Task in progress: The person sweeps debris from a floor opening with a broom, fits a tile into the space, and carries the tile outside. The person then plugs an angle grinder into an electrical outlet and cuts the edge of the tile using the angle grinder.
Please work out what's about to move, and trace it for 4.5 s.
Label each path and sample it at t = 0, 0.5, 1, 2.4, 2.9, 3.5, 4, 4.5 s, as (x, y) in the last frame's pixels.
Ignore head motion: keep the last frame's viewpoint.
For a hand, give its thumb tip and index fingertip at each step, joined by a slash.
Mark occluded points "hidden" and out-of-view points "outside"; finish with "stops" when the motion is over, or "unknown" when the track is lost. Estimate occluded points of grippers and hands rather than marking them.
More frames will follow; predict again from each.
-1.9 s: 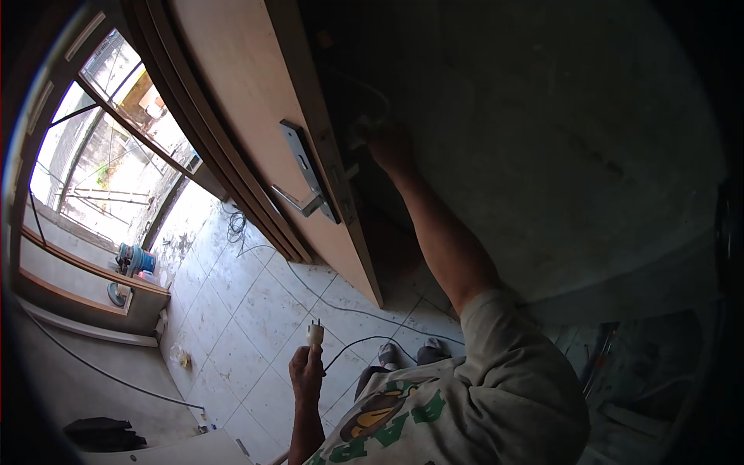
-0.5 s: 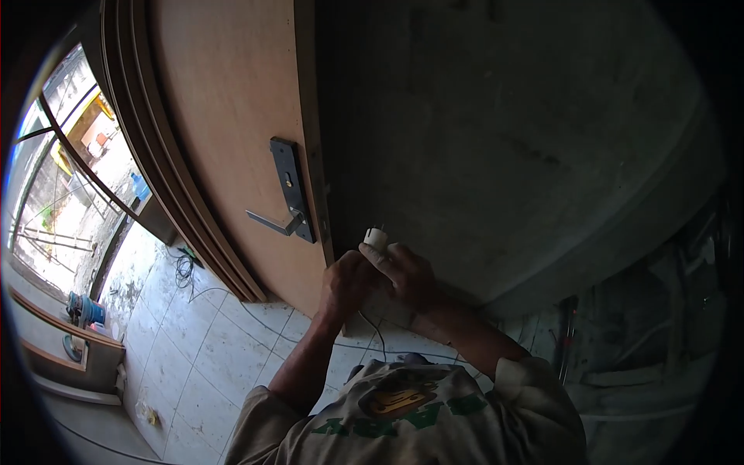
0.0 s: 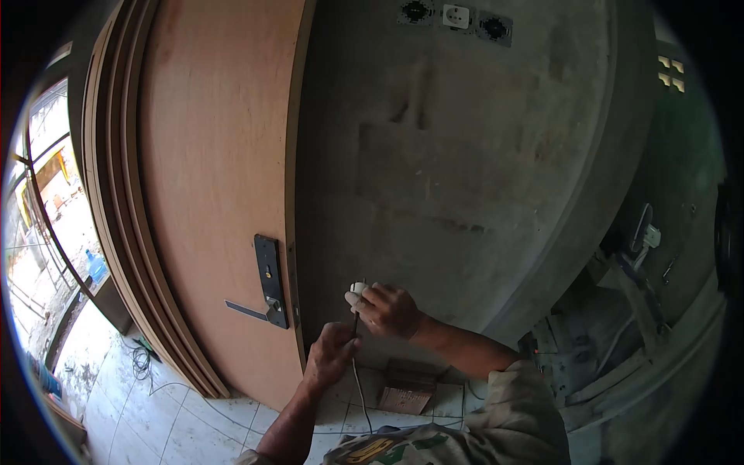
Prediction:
power cord with white plug: (358, 291) (402, 271) (442, 167) (444, 9) (435, 13) (433, 16) (461, 15) hidden
left hand: (355, 339)/(349, 334) (359, 364)/(356, 361) (398, 361)/(408, 353) (386, 98)/(396, 105) (384, 128)/(392, 133) (377, 131)/(385, 138) (375, 174)/(368, 164) (221, 390)/(230, 390)
right hand: (362, 311)/(353, 295) (400, 282)/(402, 267) (452, 171)/(463, 158) (449, 4)/(470, 3) (449, 9)/(466, 7) (456, 15)/(465, 9) (460, 15)/(468, 4) (217, 362)/(219, 365)

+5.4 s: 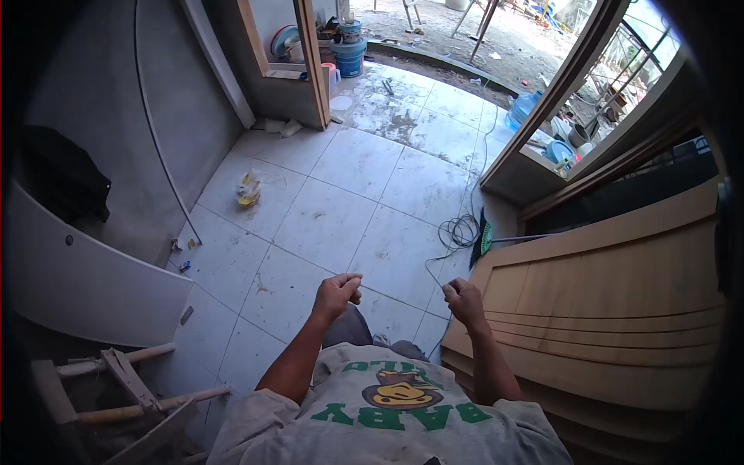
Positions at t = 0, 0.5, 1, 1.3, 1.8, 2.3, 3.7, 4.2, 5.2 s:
left hand: (358, 280)/(360, 280) (406, 83)/(406, 89) (435, 45)/(435, 49) (450, 35)/(449, 38) (502, 30)/(502, 33) (511, 34)/(510, 36) (552, 56)/(550, 57) (555, 83)/(554, 82) (554, 87)/(553, 85)
right hand: (445, 287)/(447, 291) (466, 133)/(468, 139) (482, 55)/(483, 61) (489, 48)/(490, 52) (521, 46)/(520, 48) (537, 46)/(536, 49) (562, 73)/(561, 75) (559, 96)/(560, 99) (563, 103)/(565, 105)

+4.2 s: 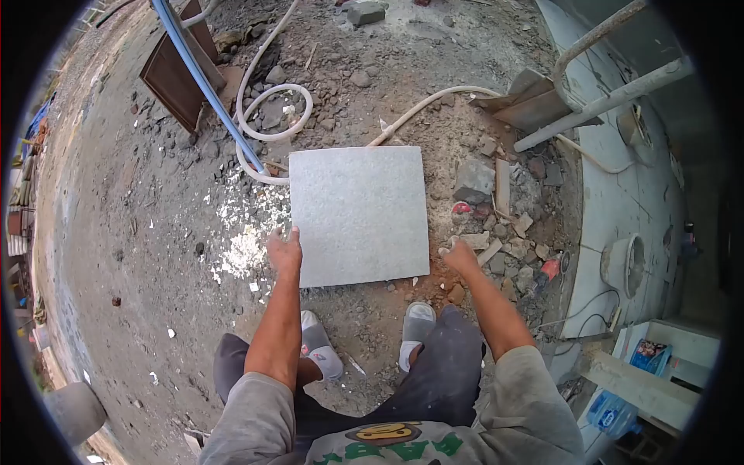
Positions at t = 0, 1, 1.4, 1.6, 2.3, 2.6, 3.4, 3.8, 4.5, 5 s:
square light grey tile: (359, 215) (362, 199) (372, 200) (370, 201) stops
red and black angle grinder: (546, 273) (546, 273) (549, 271) (550, 269) (493, 221) (475, 234) (496, 236) (504, 240) (492, 241) (480, 230)
left hand: (294, 229)/(276, 229) (310, 226)/(290, 224) (399, 228)/(391, 222) (416, 249)/(407, 245) (494, 273)/(479, 241) (471, 272)/(466, 254) (487, 283)/(485, 265) (492, 286)/(489, 260) (476, 282)/(463, 259) (474, 278)/(463, 249)
right hand: (441, 250)/(451, 245) (467, 225)/(474, 217) (535, 275)/(547, 285) (536, 271)/(548, 280) (500, 239)/(492, 234) (482, 228)/(471, 218) (517, 241)/(491, 226) (521, 244)/(498, 228) (481, 249)/(484, 240) (475, 245)/(465, 240)

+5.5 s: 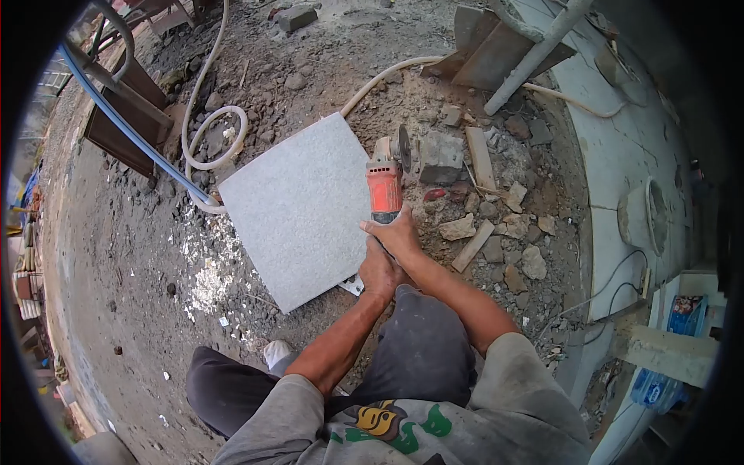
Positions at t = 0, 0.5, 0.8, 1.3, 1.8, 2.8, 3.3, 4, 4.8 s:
red and black angle grinder: (385, 192) (366, 168) (365, 176) (363, 176) (368, 185) (369, 190) (369, 192) (372, 195) (376, 200)
left hand: (405, 255)/(377, 244) (332, 260)/(299, 232) (338, 265)/(305, 228) (338, 265)/(305, 228) (333, 262)/(303, 230) (486, 393)/(484, 384) (455, 383)/(496, 359) (338, 278)/(311, 249) (338, 279)/(312, 249)
right hand: (367, 224)/(396, 209) (365, 194)/(380, 179) (366, 203)/(380, 190) (365, 203)/(378, 188) (369, 212)/(384, 197) (371, 218)/(389, 197) (369, 220)/(381, 201) (376, 223)/(390, 204) (379, 229)/(391, 212)

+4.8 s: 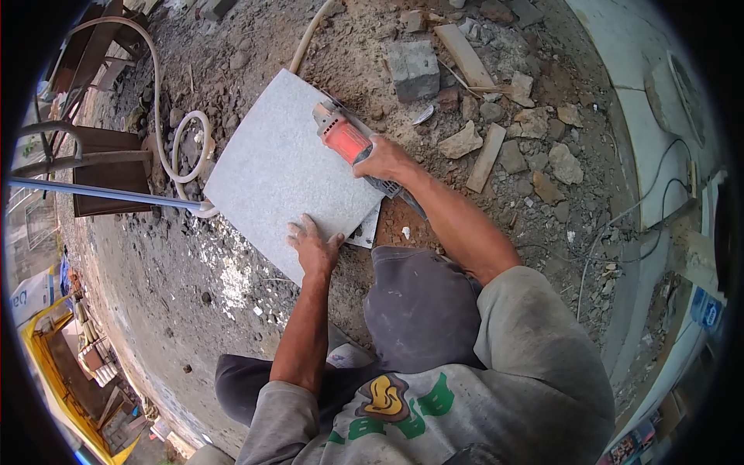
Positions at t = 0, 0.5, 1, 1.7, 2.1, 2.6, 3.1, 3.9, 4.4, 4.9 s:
red and black angle grinder: (348, 142) (347, 142) (352, 146) (356, 149) (359, 151) (361, 153) (349, 144) (362, 154) (364, 155) (369, 158)
right hand: (360, 172)/(373, 148) (361, 175)/(376, 144) (365, 179)/(381, 146) (370, 182)/(384, 148) (372, 187)/(388, 149) (375, 188)/(390, 150) (365, 177)/(378, 144) (378, 188)/(390, 155) (380, 190)/(393, 155) (384, 192)/(398, 157)

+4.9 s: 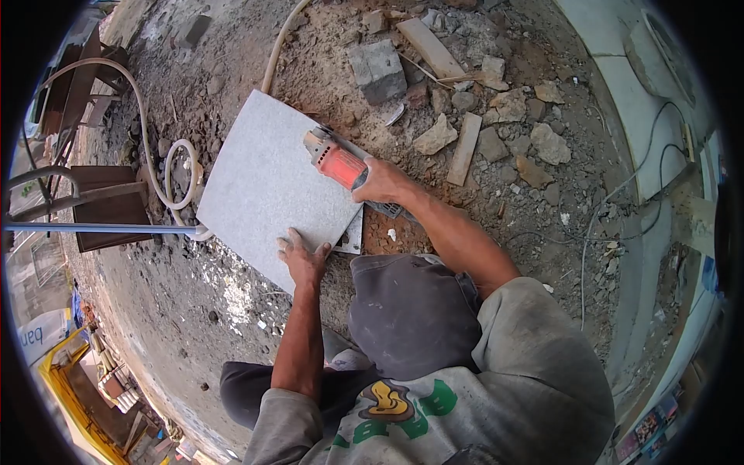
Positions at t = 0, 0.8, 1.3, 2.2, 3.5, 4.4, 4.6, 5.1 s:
red and black angle grinder: (342, 166) (343, 168) (347, 171) (351, 174) (353, 174) (357, 176) (358, 177) (362, 180)
right hand: (359, 199)/(372, 161) (362, 201)/(375, 163) (368, 202)/(377, 168) (372, 204)/(381, 174) (375, 206)/(383, 176) unknown

